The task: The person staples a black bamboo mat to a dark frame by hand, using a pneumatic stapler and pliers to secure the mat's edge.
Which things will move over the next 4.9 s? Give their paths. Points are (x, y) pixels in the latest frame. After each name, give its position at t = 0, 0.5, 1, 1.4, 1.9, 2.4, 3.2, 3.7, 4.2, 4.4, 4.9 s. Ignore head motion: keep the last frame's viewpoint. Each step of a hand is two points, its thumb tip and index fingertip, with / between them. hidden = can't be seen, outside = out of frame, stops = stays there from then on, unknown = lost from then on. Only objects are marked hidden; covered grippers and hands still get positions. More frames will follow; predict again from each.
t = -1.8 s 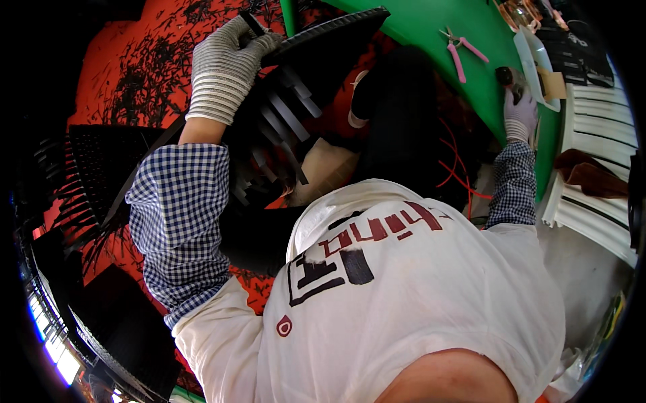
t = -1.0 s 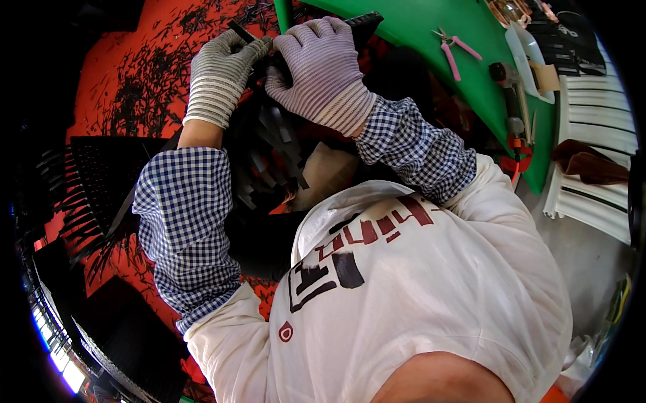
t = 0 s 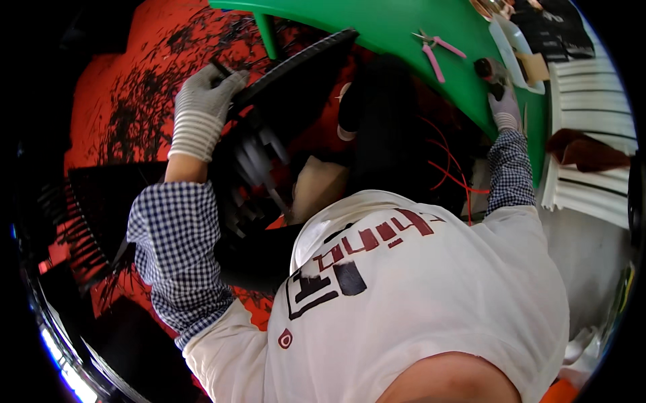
dark frame with black woven bamboo mat: (247, 131) (244, 132) (248, 137) (249, 135) (247, 133) (245, 126) (242, 143) (232, 153) stops
gray pneumatic stapler: (492, 77) (482, 21) (315, 149) (319, 140) (325, 136) (482, 61) (493, 86) stops
pink-handled pliers: (435, 48) (435, 48) (435, 48) (435, 48) (435, 48) (435, 48) (415, 48) (268, 93) (331, 27) (415, 27) (434, 48)
left hand: (242, 72)/(236, 78) (245, 73)/(234, 80) (248, 70)/(234, 79) (248, 67)/(237, 72) (249, 63)/(237, 71) (236, 54)/(231, 73) (246, 123)/(223, 110) (249, 126)/(222, 110) (228, 122)/(219, 106) (230, 121)/(222, 103) (237, 136)/(223, 127)
right hand: (489, 90)/(503, 83) (471, 41)/(471, 47) (348, 143)/(320, 108) (352, 134)/(325, 107) (349, 131)/(331, 106) (478, 75)/(489, 59) (416, 63)/(421, 36) (294, 89)/(255, 68) (325, 39)/(321, 5) (403, 35)/(412, 15) (282, 102)/(262, 67)

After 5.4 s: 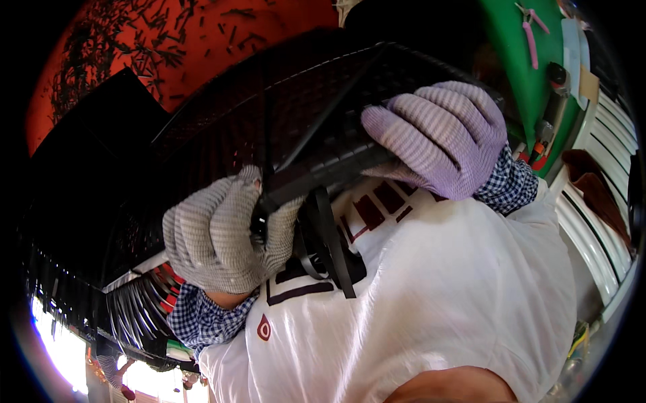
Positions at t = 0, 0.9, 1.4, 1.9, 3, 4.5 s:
dark frame with black woven bamboo mat: (278, 161) (269, 148) (274, 185) (282, 198) (289, 145) (283, 153)
left hand: (281, 187)/(250, 179) (278, 157)/(241, 145) (299, 141)/(271, 119) (312, 120)/(260, 99) (300, 119)/(263, 94) (271, 135)/(255, 106)
right hand: (373, 151)/(376, 110) (353, 168)/(339, 151) (308, 203)/(295, 173) (267, 219)/(276, 176) (411, 319)/(409, 357) (289, 80)/(277, 73)

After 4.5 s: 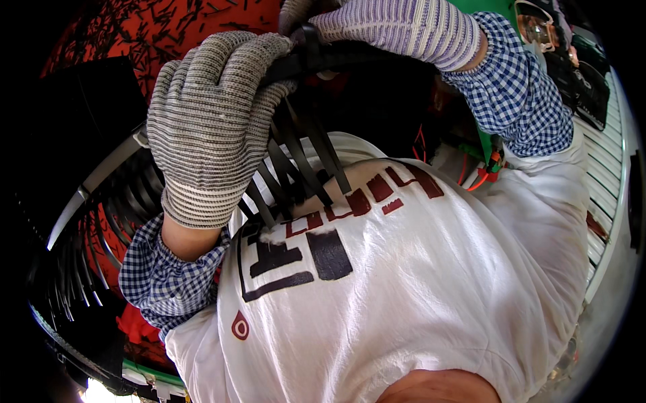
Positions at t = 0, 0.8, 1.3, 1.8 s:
dark frame with black woven bamboo mat: (278, 96) (266, 104) (275, 102) (308, 87)
left hand: (272, 78)/(272, 43) (258, 81)/(263, 44) (263, 87)/(266, 61) (288, 63)/(297, 45)
right hand: (298, 35)/(287, 36) (283, 43)/(274, 38) (290, 25)/(291, 31) (328, 14)/(318, 7)

